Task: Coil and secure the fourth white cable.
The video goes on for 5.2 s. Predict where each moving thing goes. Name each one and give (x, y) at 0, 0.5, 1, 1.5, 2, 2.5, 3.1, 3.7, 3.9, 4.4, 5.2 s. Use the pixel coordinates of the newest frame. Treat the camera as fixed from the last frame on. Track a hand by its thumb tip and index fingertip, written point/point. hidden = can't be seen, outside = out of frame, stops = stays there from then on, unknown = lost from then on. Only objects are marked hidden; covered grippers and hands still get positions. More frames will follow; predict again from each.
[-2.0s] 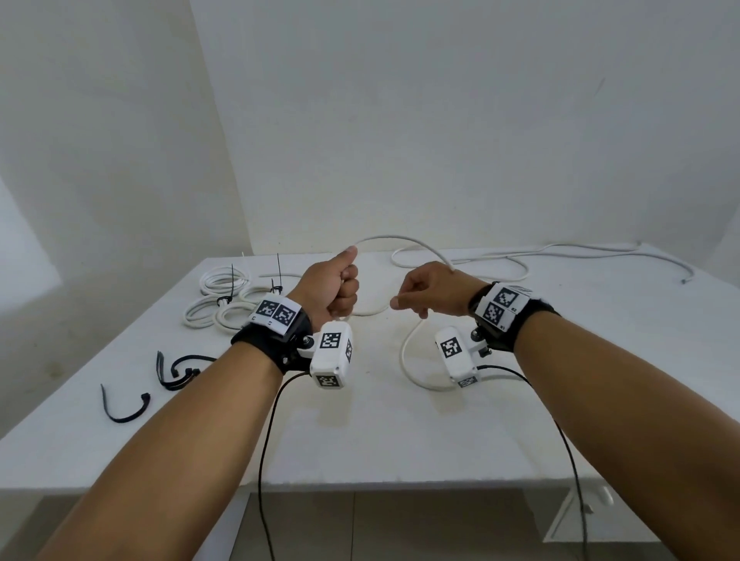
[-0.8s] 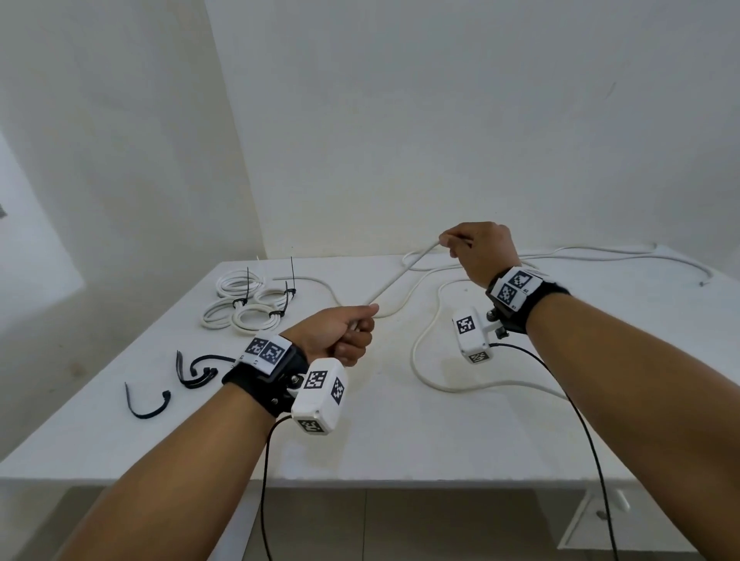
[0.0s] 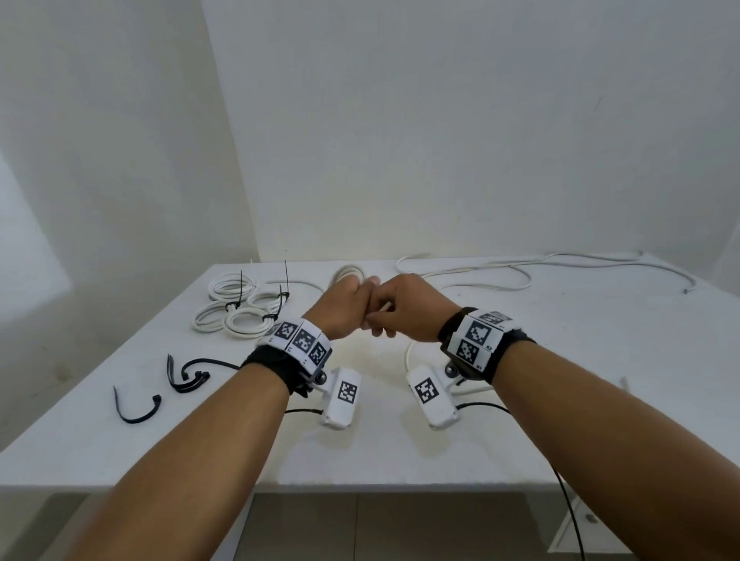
white cable: (350, 275) (355, 313) (378, 327) (386, 302) (377, 295) (354, 317) (242, 338) (137, 357) (145, 355) (280, 331) (397, 323)
black zip tie: (206, 361) (206, 361) (206, 361) (206, 361) (206, 361) (206, 361) (202, 362) (198, 363) (214, 351) (323, 311) (388, 279)
left hand: (375, 275)/(368, 309) (377, 254)/(366, 302) (385, 231)/(382, 294) (367, 247)/(389, 266) (357, 256)/(345, 273) (349, 266)/(365, 294) (226, 294)/(216, 326) (113, 337)/(92, 353) (122, 333)/(102, 350) (264, 303)/(254, 316) (387, 296)/(379, 309)
right hand: (368, 320)/(372, 327) (366, 293)/(378, 289) (371, 264)/(386, 277) (379, 250)/(394, 262) (399, 244)/(374, 252) (354, 263)/(349, 290) (231, 287)/(225, 296) (224, 373)/(243, 364) (241, 373)/(247, 364) (328, 324)/(331, 306) (407, 305)/(396, 311)

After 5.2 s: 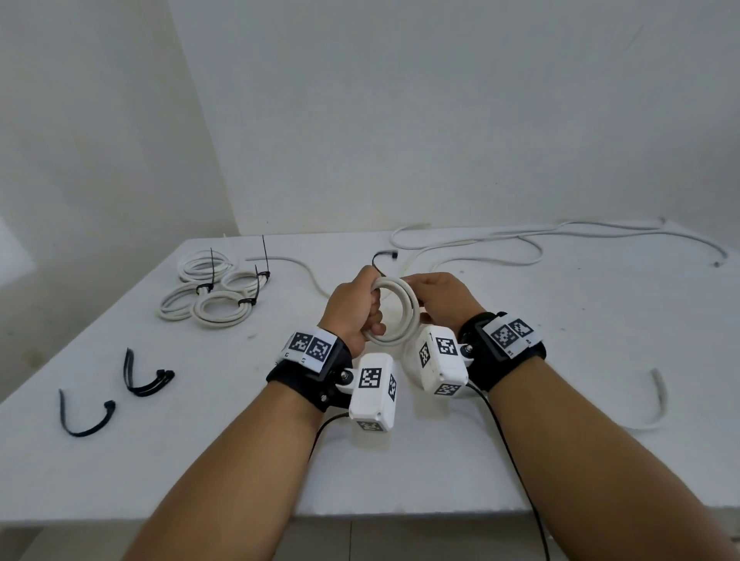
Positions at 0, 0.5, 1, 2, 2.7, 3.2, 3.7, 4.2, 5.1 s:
white cable: (392, 311) (395, 329) (395, 332) (393, 330) (403, 334) (394, 329) (390, 328) (389, 324) (392, 329)
black zip tie: (380, 259) (408, 270) (396, 292) (388, 286) (396, 293) (394, 297) (394, 296) (393, 297) (406, 302)
left hand: (380, 279)/(370, 296) (390, 290)/(382, 312) (396, 289)/(402, 305) (387, 282)/(386, 302) (392, 282)/(396, 300) (383, 279)/(383, 299) (386, 274)/(397, 293) (374, 271)/(377, 289) (392, 281)/(394, 290)
right hand: (404, 288)/(392, 295) (405, 295)/(403, 293) (404, 301)/(392, 301) (387, 297)/(393, 291) (392, 285)/(392, 281) (402, 264)/(402, 266) (399, 269)/(396, 278) (399, 280)/(399, 284) (408, 281)/(398, 282)

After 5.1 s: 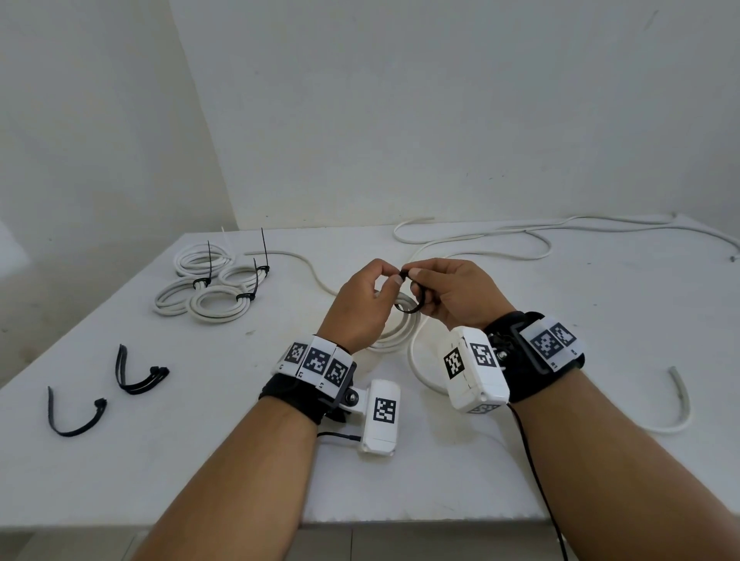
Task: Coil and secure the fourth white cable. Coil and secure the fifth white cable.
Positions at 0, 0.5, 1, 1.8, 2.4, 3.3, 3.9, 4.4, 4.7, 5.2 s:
white cable: (395, 324) (395, 315) (392, 309) (408, 326) (406, 330) (283, 291) (278, 300) (274, 307) stops
white cable: (442, 239) (442, 239) (442, 239) (442, 239) (442, 239) (442, 239) (442, 239) (442, 239) (442, 239) (421, 218)
black zip tie: (412, 295) (412, 296) (402, 288) (408, 308) (415, 274) (252, 248) (288, 284) (297, 279) stops
left hand: (396, 274)/(398, 284) (400, 277)/(395, 285) (392, 268)/(391, 279) (411, 275)/(404, 298) (408, 282)/(417, 304) (263, 264)/(277, 268) (297, 309)/(296, 301) (281, 249)/(299, 261) (309, 256)/(330, 261) (307, 274)/(315, 275)
right hand: (412, 274)/(402, 275) (409, 274)/(407, 276) (398, 273)/(401, 272) (405, 270)/(402, 281) (415, 254)/(411, 277) (330, 317)/(333, 322) (327, 365)/(384, 309) (332, 367)/(385, 300) stops

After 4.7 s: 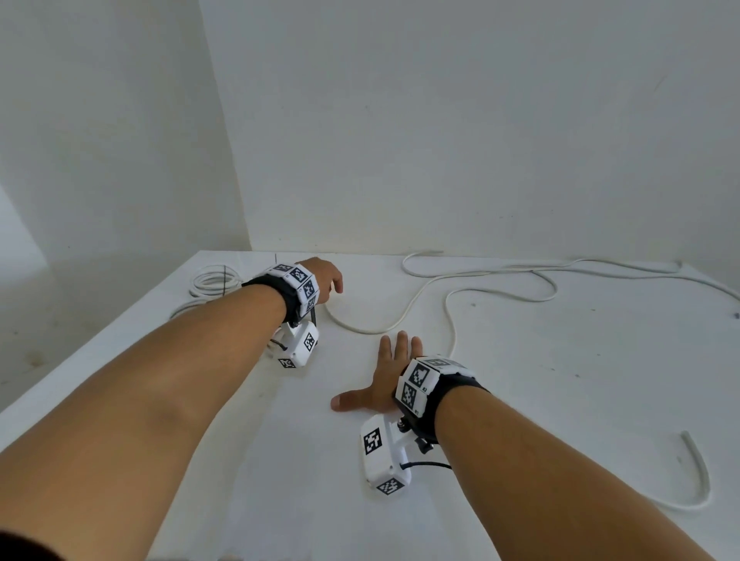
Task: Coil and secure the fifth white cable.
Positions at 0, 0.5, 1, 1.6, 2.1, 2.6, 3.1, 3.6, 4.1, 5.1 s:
white cable: (429, 281) (430, 281) (427, 282) (399, 238) (400, 254) (405, 269) (360, 397) (366, 385) (398, 324) (362, 329)
left hand: (320, 287)/(339, 291) (316, 303)/(324, 304) (338, 256)/(331, 258) (373, 232)/(363, 245) (358, 279)/(355, 307) (365, 341)/(371, 363) (357, 317)/(360, 312) (368, 345)/(357, 366) (368, 339)/(357, 380) (374, 291)/(368, 309)
right hand: (336, 403)/(389, 335) (335, 406)/(388, 337) (335, 403)/(389, 335) (389, 255)/(388, 239) (429, 246)/(427, 256) (445, 274)/(443, 285) (371, 395)/(373, 408) (370, 387)/(371, 391) (427, 303)/(450, 301) (361, 376)/(367, 387)

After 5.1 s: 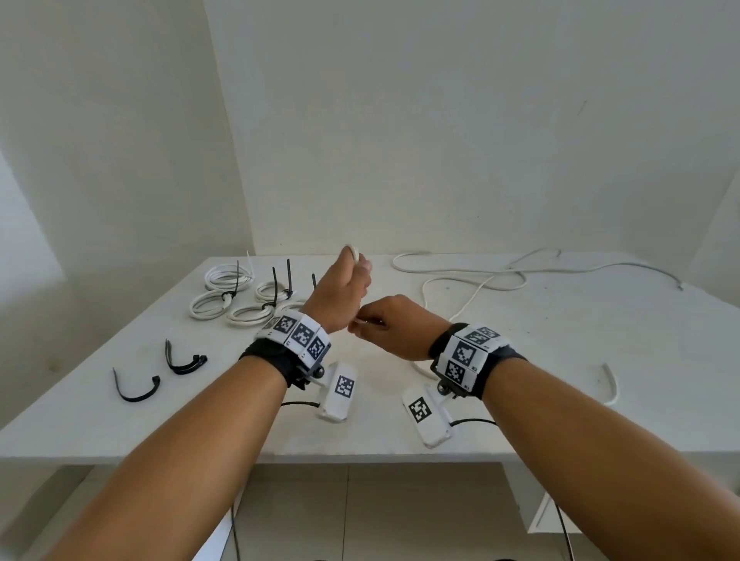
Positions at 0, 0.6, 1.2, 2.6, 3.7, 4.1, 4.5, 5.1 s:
white cable: (355, 289) (398, 289) (364, 290) (357, 255) (337, 280) (356, 298) (352, 308) (321, 294)
left hand: (363, 260)/(359, 274) (397, 273)/(379, 304) (364, 219)/(363, 248) (344, 226)/(355, 257) (342, 242)/(343, 271) (363, 289)/(352, 311) (348, 271)/(326, 296) (301, 231)/(311, 267)
right hand: (355, 323)/(360, 335) (407, 278)/(417, 275) (377, 312)/(375, 335) (390, 287)/(382, 303) (362, 311)/(358, 330) (367, 309)/(367, 312) (381, 268)/(381, 281) (346, 321)/(343, 333)

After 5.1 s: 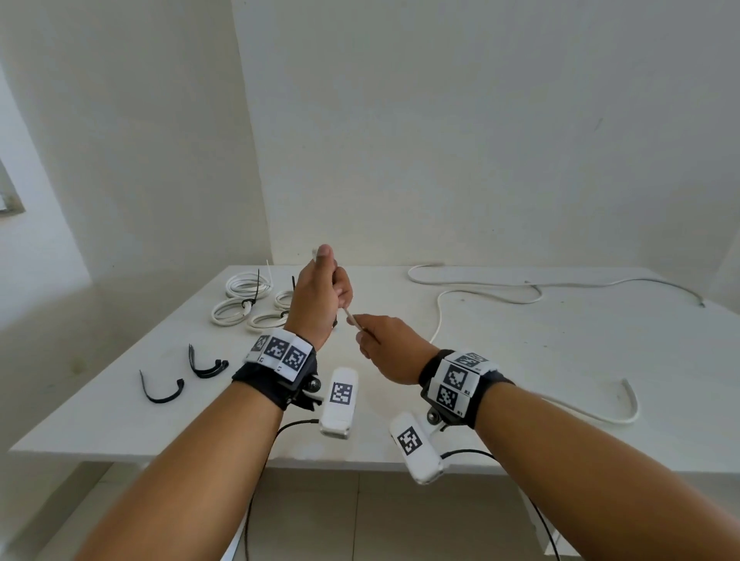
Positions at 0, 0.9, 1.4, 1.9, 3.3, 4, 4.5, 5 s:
white cable: (342, 303) (372, 325) (329, 332) (233, 340) (147, 358) (356, 309) (380, 320) (390, 334)
black zip tie: (163, 399) (163, 399) (163, 399) hidden (193, 353) (390, 296) (411, 299) (402, 325)
left hand: (325, 243)/(334, 277) (365, 267)/(381, 321) (319, 253)/(331, 312) (223, 290)/(235, 311) (134, 318)/(146, 340) (349, 276)/(355, 295) (376, 287)/(383, 307) (393, 300)/(399, 317)
right hand: (365, 331)/(362, 342) (354, 302)/(362, 297) (328, 278)/(328, 290) (230, 297)/(230, 303) (213, 363)/(227, 366) (391, 309)/(381, 310) (412, 299)/(409, 303) (395, 303)/(401, 303)

